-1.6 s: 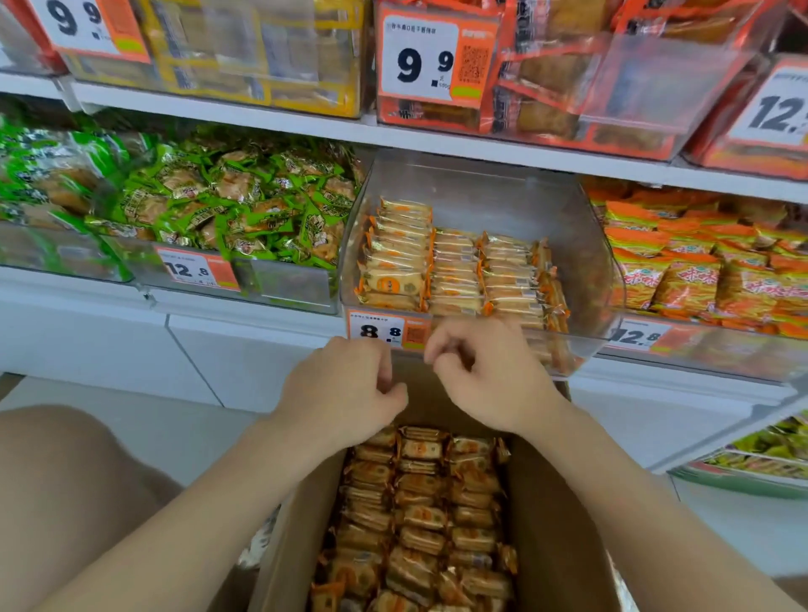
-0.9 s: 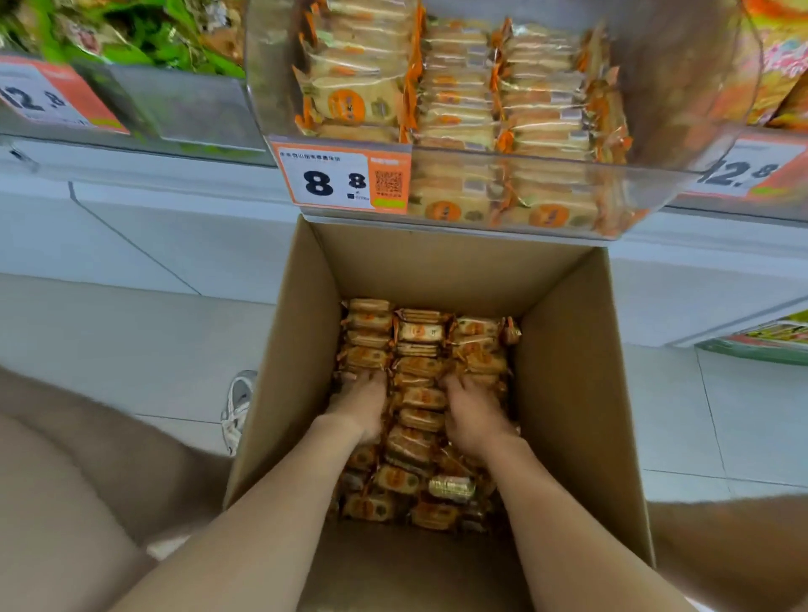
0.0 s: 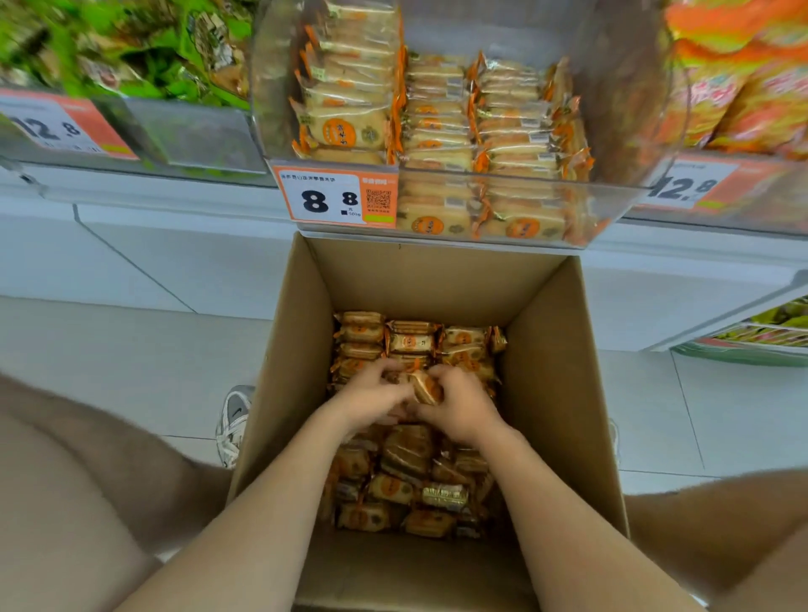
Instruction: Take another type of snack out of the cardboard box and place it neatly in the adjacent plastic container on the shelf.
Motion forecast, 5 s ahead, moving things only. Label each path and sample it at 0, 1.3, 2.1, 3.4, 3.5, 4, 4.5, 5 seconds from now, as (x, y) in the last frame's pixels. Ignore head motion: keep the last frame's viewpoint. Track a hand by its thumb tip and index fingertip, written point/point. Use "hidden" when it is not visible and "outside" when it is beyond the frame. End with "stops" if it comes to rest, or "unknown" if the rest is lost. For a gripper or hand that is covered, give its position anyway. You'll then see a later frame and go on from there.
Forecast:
orange-and-cream snack packet: (423, 386) (373, 89) (334, 145) (340, 151) stops
orange-and-cream snack packet: hidden hidden hidden hidden hidden (429, 351) (423, 276) (433, 112)
orange-and-cream snack packet: hidden hidden hidden hidden hidden (399, 349) (353, 241) (362, 19)
left hand: (419, 388)/(410, 368) (259, 93)/(228, 69) (274, 212)/(255, 215) (353, 421)/(365, 403) (357, 425)/(371, 405) (415, 375)/(416, 315) (397, 269)/(400, 224) (367, 104)/(340, 63)
right hand: (411, 408)/(417, 390) (393, 109)/(396, 39) (364, 154)/(361, 139) (421, 452)/(408, 441) (415, 469)/(411, 447) (430, 371)/(438, 349) (427, 271)/(437, 233) (436, 125)/(433, 60)

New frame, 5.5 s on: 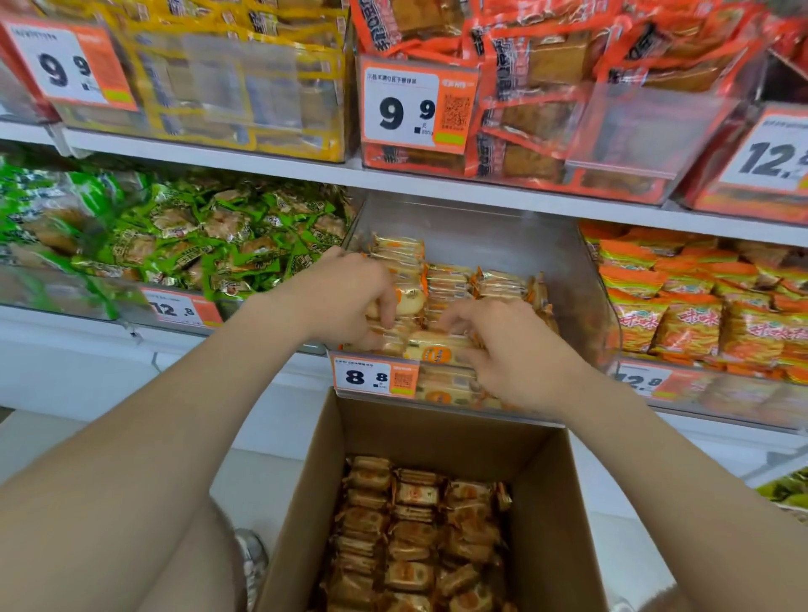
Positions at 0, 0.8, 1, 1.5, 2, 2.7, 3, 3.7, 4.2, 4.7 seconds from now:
orange-and-cream snack packet: (437, 348) (368, 340) (372, 343) stops
orange-and-cream snack packet: (401, 299) (385, 285) (388, 294) (420, 290) (452, 253) stops
small stack of orange-and-cream snack packets: hidden hidden hidden hidden hidden hidden hidden hidden (406, 585) (439, 550)
left hand: (388, 344)/(390, 321) (361, 304)/(381, 301) (359, 310)/(381, 307) (404, 298)/(411, 261) (428, 295)/(422, 256) (435, 295)/(425, 272) (441, 442)/(429, 458) outside/(360, 560) (414, 605)/(411, 571) (432, 539)/(418, 543)
right hand: (464, 346)/(437, 318) (396, 368)/(369, 343) (399, 365)/(386, 352) (427, 298)/(426, 273) (476, 275)/(471, 252) (475, 283)/(465, 242) (474, 411)/(466, 430) (448, 611)/(493, 559) (412, 595)/(423, 554) (465, 543)/(459, 515)

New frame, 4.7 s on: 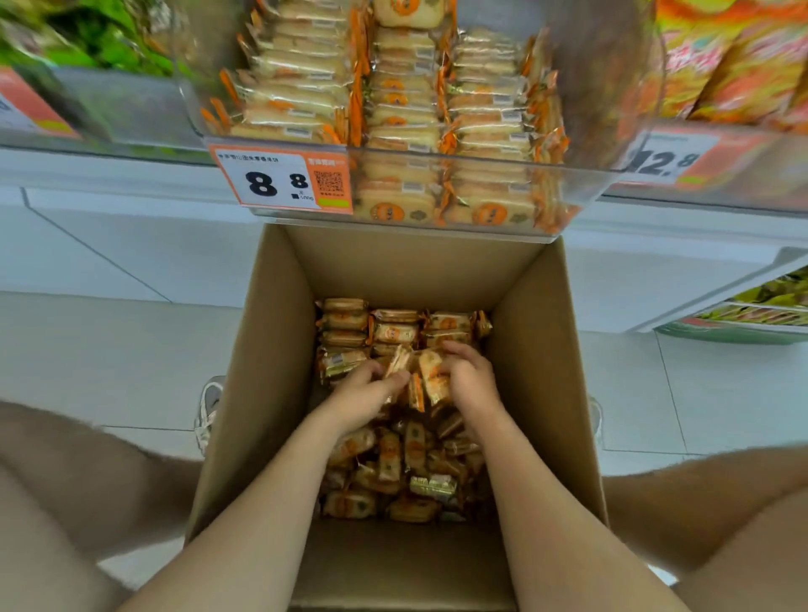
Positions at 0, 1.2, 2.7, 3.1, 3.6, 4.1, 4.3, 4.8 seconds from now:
small stack of orange-and-cream snack packets: (418, 375) (408, 201) (411, 40) (411, 30) stops
orange-and-cream snack packet: hidden hidden hidden hidden hidden (372, 358) (384, 377) (394, 353)
orange-and-cream snack packet: hidden hidden hidden hidden hidden (416, 375) (423, 377) (436, 331)
left hand: (407, 366)/(394, 371) (397, 267)/(419, 174) (358, 61)/(352, 27) (359, 347)/(354, 345) (359, 328)/(346, 296) (375, 367)/(362, 326) (380, 391)/(376, 349) (390, 370)/(395, 335)
right hand: (441, 367)/(435, 343) (428, 238)/(432, 81) (444, 15)/(437, 2) (436, 336)/(443, 342) (438, 350)/(459, 312) (413, 386)/(422, 363) (411, 388)/(425, 367) (442, 333)/(442, 320)

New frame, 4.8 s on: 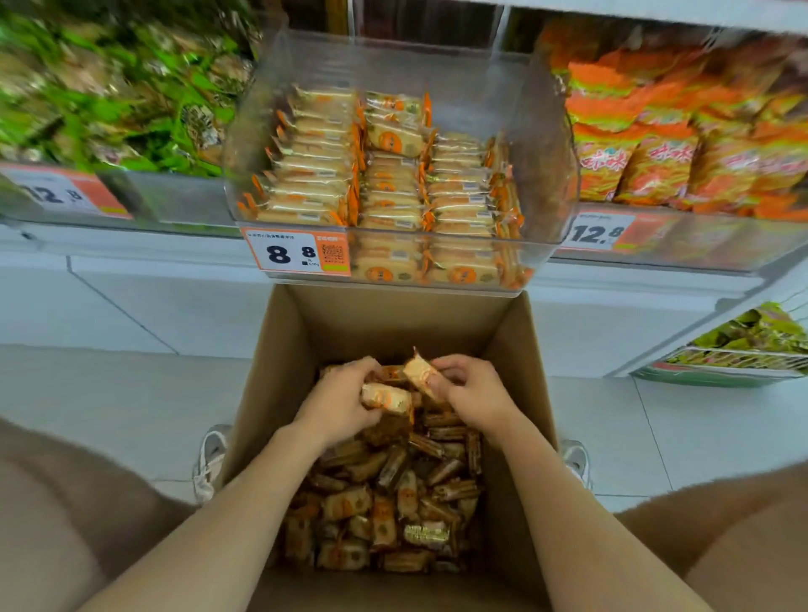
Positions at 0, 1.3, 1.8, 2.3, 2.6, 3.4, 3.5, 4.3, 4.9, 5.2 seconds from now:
orange-and-cream snack packet: (386, 397) (403, 144) (396, 144) (396, 143) (396, 143) (396, 143) (396, 143) hidden hidden hidden
orange-and-cream snack packet: (424, 376) (397, 154) stops
orange-and-cream snack packet: hidden hidden hidden hidden hidden (373, 441) (380, 435) (360, 350) (374, 306) (378, 294)
orange-and-cream snack packet: hidden hidden hidden hidden hidden (415, 420) (417, 412) (427, 347) (450, 289) (426, 296)
left hand: (382, 413)/(387, 380) (364, 199)/(350, 148) (366, 191)/(349, 149) (384, 384)/(367, 386) (358, 438)/(357, 433) (377, 454)/(367, 429) (377, 455)/(369, 429) (350, 378)/(365, 323) (376, 340)/(378, 283) (392, 343)/(393, 263)
right hand: (429, 377)/(428, 365) (403, 156)/(416, 124) (410, 154)/(421, 138) (411, 355)/(403, 349) (440, 432)/(442, 436) (430, 420)/(421, 408) (432, 408)/(419, 398) (439, 346)/(412, 284) (442, 301)/(452, 262) (422, 310)/(438, 280)

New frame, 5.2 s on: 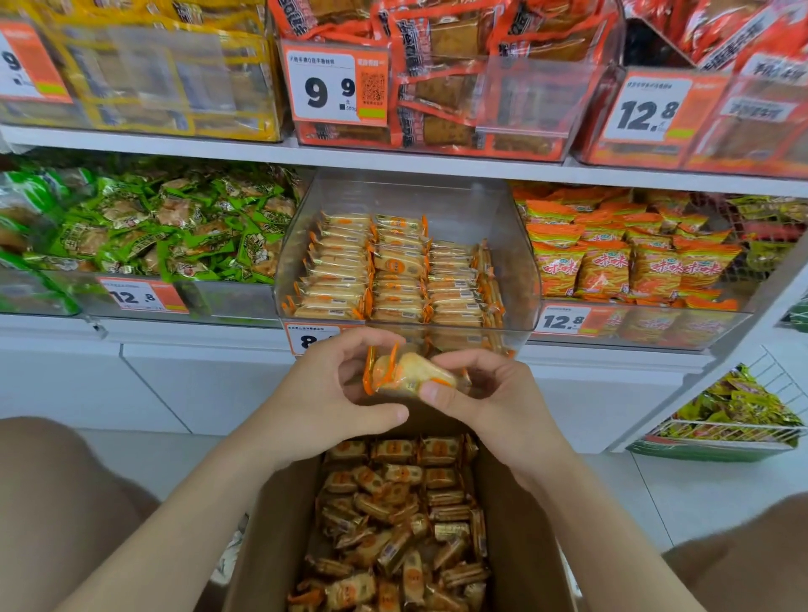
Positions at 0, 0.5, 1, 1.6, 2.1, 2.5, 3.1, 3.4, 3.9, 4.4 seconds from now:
orange-and-cream snack packet: (389, 374) (403, 350) (406, 265) (377, 302) (402, 305) (406, 298) (405, 289) (400, 288) (399, 284) (404, 281)
orange-and-cream snack packet: (425, 375) (410, 368) (403, 273) (446, 259) (415, 287) (405, 278) (404, 275) (400, 272) (399, 268) (402, 265)
left hand: (400, 413)/(401, 350) (396, 362)/(392, 308) (357, 310)/(361, 289) (371, 308)/(361, 257) (402, 325)/(398, 270) (402, 313)/(398, 270) (374, 300)/(376, 258) (375, 300)/(379, 260) (374, 301)/(361, 262) (373, 302)/(362, 263)
right hand: (423, 386)/(434, 362) (418, 379)/(420, 335) (409, 279)/(419, 248) (446, 278)/(446, 263) (397, 330)/(401, 232) (414, 312)/(411, 262) (409, 292)/(418, 259) (405, 277)/(419, 250) (419, 268)/(433, 275) (422, 288)/(433, 261)

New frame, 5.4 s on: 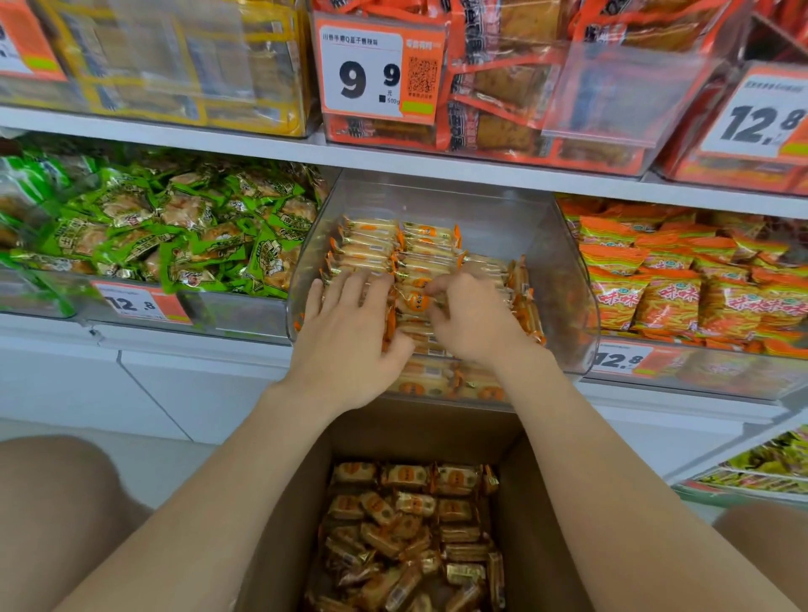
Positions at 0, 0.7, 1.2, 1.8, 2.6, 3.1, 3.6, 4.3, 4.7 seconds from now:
pair of orange-and-cream snack packets: hidden hidden hidden (426, 543) (431, 368) (428, 320) (426, 325) (421, 312) (421, 312)
left hand: (401, 327)/(388, 277) (370, 604)/(363, 596) outside/(355, 608) (394, 573)/(390, 560) (427, 412)/(436, 337) (405, 363)/(382, 301) (386, 346)/(379, 315) (365, 584)/(372, 578) (360, 583)/(374, 580)
right hand: (434, 306)/(427, 287) (461, 577)/(454, 575) outside (452, 581)/(431, 543) (456, 413)/(447, 355) (435, 341)/(444, 304) (463, 328)/(454, 298) (450, 590)/(441, 577) (430, 596)/(413, 563)

